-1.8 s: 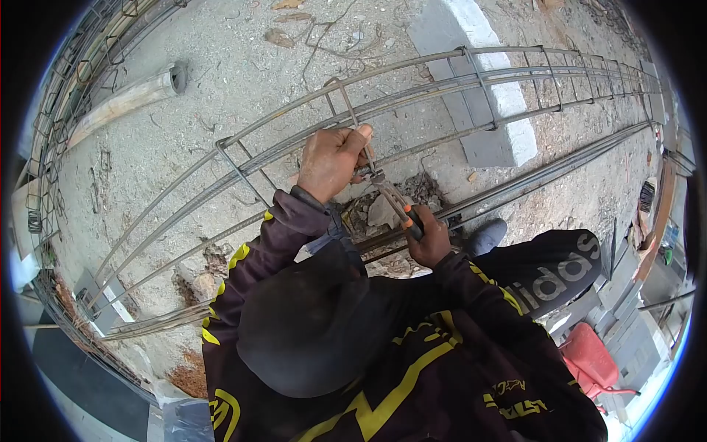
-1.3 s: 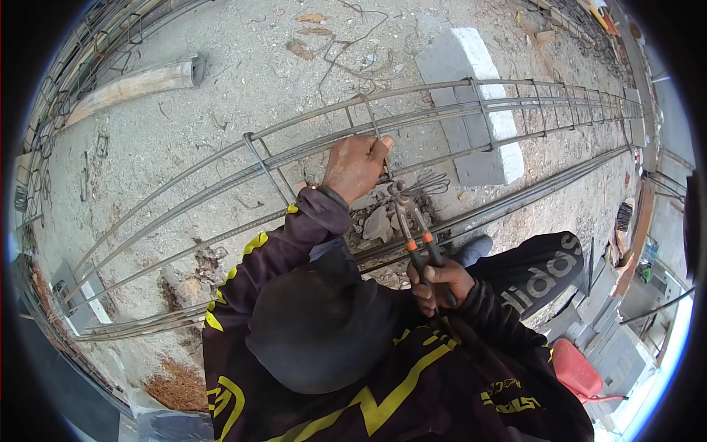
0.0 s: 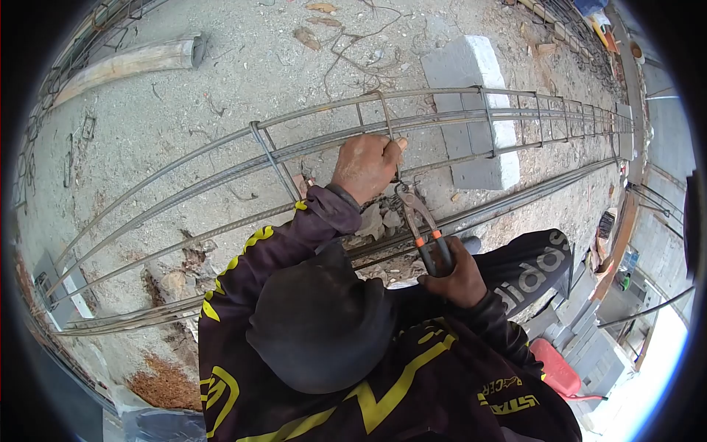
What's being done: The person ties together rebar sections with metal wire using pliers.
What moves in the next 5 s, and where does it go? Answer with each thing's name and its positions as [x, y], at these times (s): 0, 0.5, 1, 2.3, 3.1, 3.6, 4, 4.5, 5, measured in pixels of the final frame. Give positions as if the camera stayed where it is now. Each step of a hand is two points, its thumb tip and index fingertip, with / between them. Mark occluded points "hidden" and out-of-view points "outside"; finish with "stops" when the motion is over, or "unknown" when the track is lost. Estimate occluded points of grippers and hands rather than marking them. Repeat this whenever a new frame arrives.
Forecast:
pliers with black and orange handles: [423, 229] [433, 218] [429, 228] [448, 213] [464, 232] [461, 252] [439, 239] [449, 238] [451, 211]
thin bent tie wire: [398, 183] [400, 192] [392, 205] [427, 162] [462, 167] [486, 181] [400, 187] [399, 189] [410, 170]
left hand: [402, 143]/[387, 163] [402, 143]/[389, 157] [401, 146]/[388, 161] [392, 162]/[386, 157] [424, 215]/[451, 172] [470, 258]/[489, 244] [454, 257]/[468, 252] [458, 248]/[483, 235] [472, 225]/[504, 199]
right hand: [429, 274]/[435, 258] [441, 251]/[455, 237] [427, 277]/[440, 274] [470, 252]/[484, 216] [481, 249]/[471, 276] [454, 286]/[460, 302] [430, 300]/[453, 306] [469, 286]/[497, 251] [482, 261]/[498, 258]

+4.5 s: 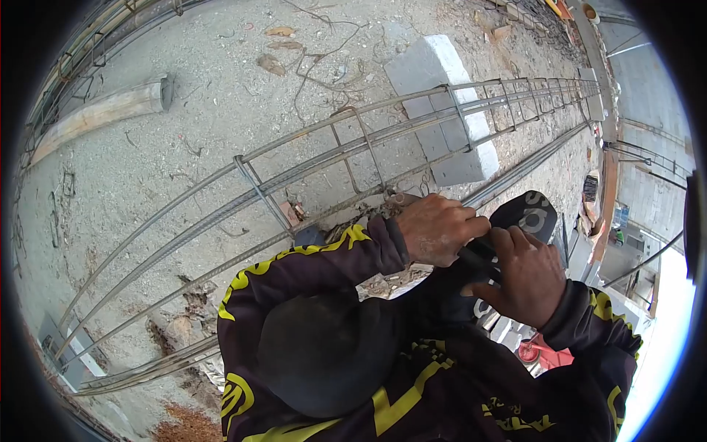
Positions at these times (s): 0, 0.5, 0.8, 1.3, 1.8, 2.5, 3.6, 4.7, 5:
pliers with black and orange handles: [444, 238] [442, 212] [450, 200] [427, 221] [444, 229] [472, 213] [485, 118] [478, 125] [478, 125]
thin bent tie wire: [389, 201] [395, 181] [399, 170] [404, 153] [383, 202] [422, 181] [426, 182] [452, 233] [438, 237]
left hand: [454, 245]/[476, 228] [464, 222]/[490, 192] [470, 209]/[478, 165] [474, 267]/[516, 253] [465, 235]/[500, 205] [444, 160]/[443, 102] [434, 168]/[430, 154] [458, 246]/[447, 256] [447, 248]/[436, 264]
right hand: [472, 279]/[492, 241] [480, 253]/[494, 247] [496, 225]/[500, 187] [483, 272]/[467, 260] [476, 254]/[475, 253] [499, 279]/[504, 251] [494, 156]/[505, 146] [465, 231]/[461, 226] [454, 236]/[452, 229]

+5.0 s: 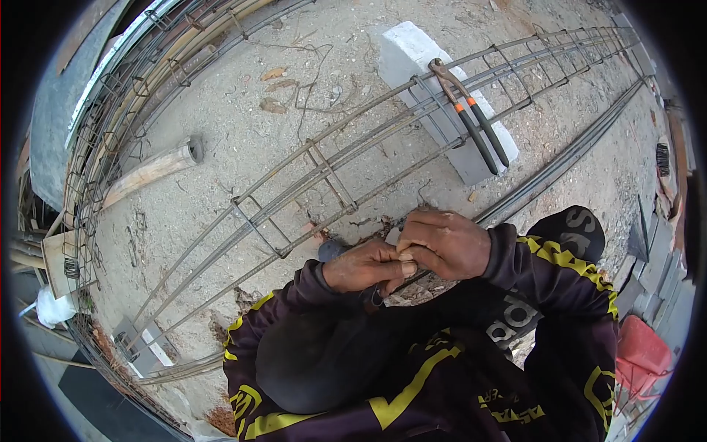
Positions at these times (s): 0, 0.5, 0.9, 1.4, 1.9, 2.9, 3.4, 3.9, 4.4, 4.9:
thin bent tie wire: [395, 254] hidden hidden hidden [416, 188] [552, 157] [431, 203] [398, 214] [380, 212] [385, 222]
left hand: [410, 266]/[404, 283] [404, 267]/[405, 280] [395, 242]/[394, 257] [356, 194]/[379, 166] [413, 146]/[430, 143] [558, 140]/[543, 154] [406, 191]/[409, 189] [319, 135]/[299, 154] [318, 135]/[322, 141] [322, 139]/[318, 137]
right hand: [411, 253]/[408, 246] [399, 260]/[402, 250] [403, 242]/[404, 226] [398, 177]/[399, 176] [434, 175]/[428, 161] [562, 156]/[548, 159] [467, 206]/[448, 224] [404, 211]/[401, 227] [384, 209]/[376, 221] [400, 215]/[391, 225]

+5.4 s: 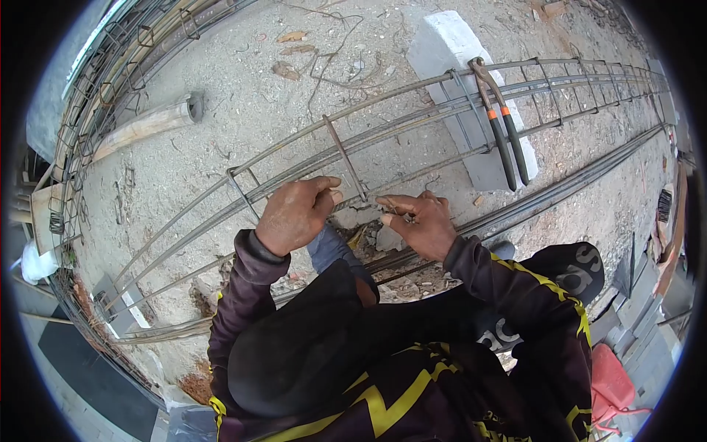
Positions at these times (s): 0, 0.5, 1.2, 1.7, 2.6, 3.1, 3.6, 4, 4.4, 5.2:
pliers with black and orange handles: [499, 116] [499, 116] [499, 116] [499, 116] [499, 116] [499, 116] [499, 116] [499, 116] [512, 111] [393, 196]
thin bent tie wire: [367, 210] [362, 204] [366, 207] [366, 201] [371, 198] [370, 197] [388, 189] [424, 203] [430, 198] [384, 190]
left hand: [339, 196]/[337, 186] [345, 189]/[349, 188] [350, 206]/[351, 198] [329, 217]/[351, 203] [356, 196]/[355, 201] [347, 198]/[353, 198] [350, 195]/[356, 195] [357, 188]/[347, 199] [360, 174]/[353, 195] [357, 168]/[352, 204]
right hand: [387, 223]/[382, 203] [377, 222]/[379, 199] [376, 225]/[379, 210] [364, 220]/[375, 202] [365, 215]/[368, 198] [357, 210]/[342, 208] [383, 195]/[394, 198] [487, 132]/[502, 98] [512, 151]/[515, 134] [459, 195]/[363, 177]

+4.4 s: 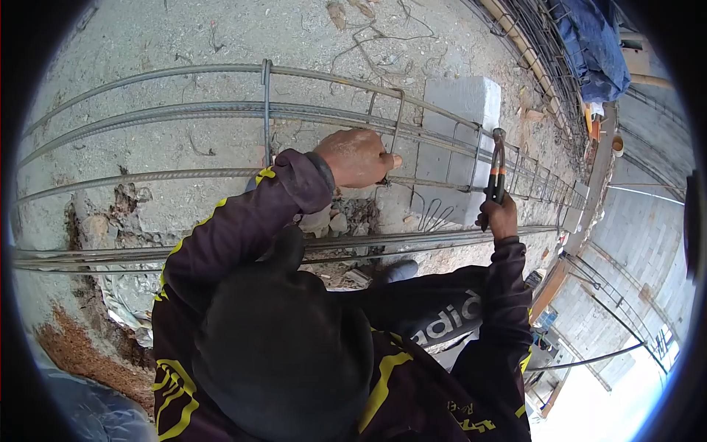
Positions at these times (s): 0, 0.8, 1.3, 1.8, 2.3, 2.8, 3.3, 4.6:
pliers with black and orange handles: [497, 176] [457, 200] [448, 198] [453, 190] [457, 191] [423, 239] [389, 226] [413, 245]
thin bent tie wire: [426, 207] [386, 180] [386, 179] [385, 179] [383, 179] [385, 187] hidden [436, 183]
left hand: [396, 159]/[363, 171] [398, 152]/[366, 179] [397, 153]/[366, 178] [398, 153]/[365, 178] [395, 155]/[367, 172] [436, 130]/[390, 110] [428, 108]/[383, 107] [430, 115]/[397, 118]
right hand: [486, 201]/[489, 190] [516, 224]/[471, 179] [497, 224]/[457, 182] [508, 201]/[494, 164] [505, 216]/[498, 181] [428, 280]/[438, 263] [399, 279]/[406, 258] [417, 307]/[411, 288]

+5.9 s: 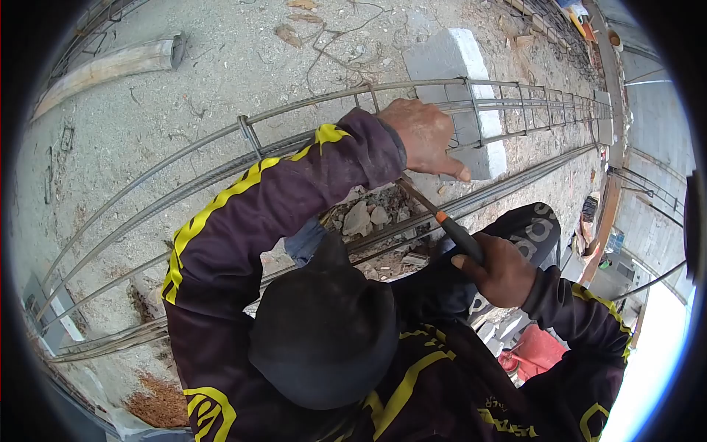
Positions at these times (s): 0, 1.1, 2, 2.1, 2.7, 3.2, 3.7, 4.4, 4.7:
pliers with black and orange handles: [441, 217] [455, 213] [430, 203] [429, 202] [437, 211] [444, 220] [448, 220] [483, 179] [497, 177]
thin bent tie wire: hidden hidden hidden hidden hidden hidden hidden [464, 181] [452, 167]
left hand: [450, 164]/[429, 140] [463, 222]/[466, 209] [467, 243]/[480, 220] [462, 248]/[481, 225] [474, 238]/[492, 199] [471, 253]/[516, 226] [470, 232]/[517, 186] [478, 136]/[474, 143] [477, 129]/[470, 130]
right hand: [458, 261]/[471, 254] [490, 242]/[502, 217] [458, 280]/[471, 282] [456, 284]/[466, 290] [498, 250]/[508, 226] [466, 283]/[468, 289] [479, 252]/[468, 250] [488, 212]/[489, 183] [502, 216]/[495, 185]

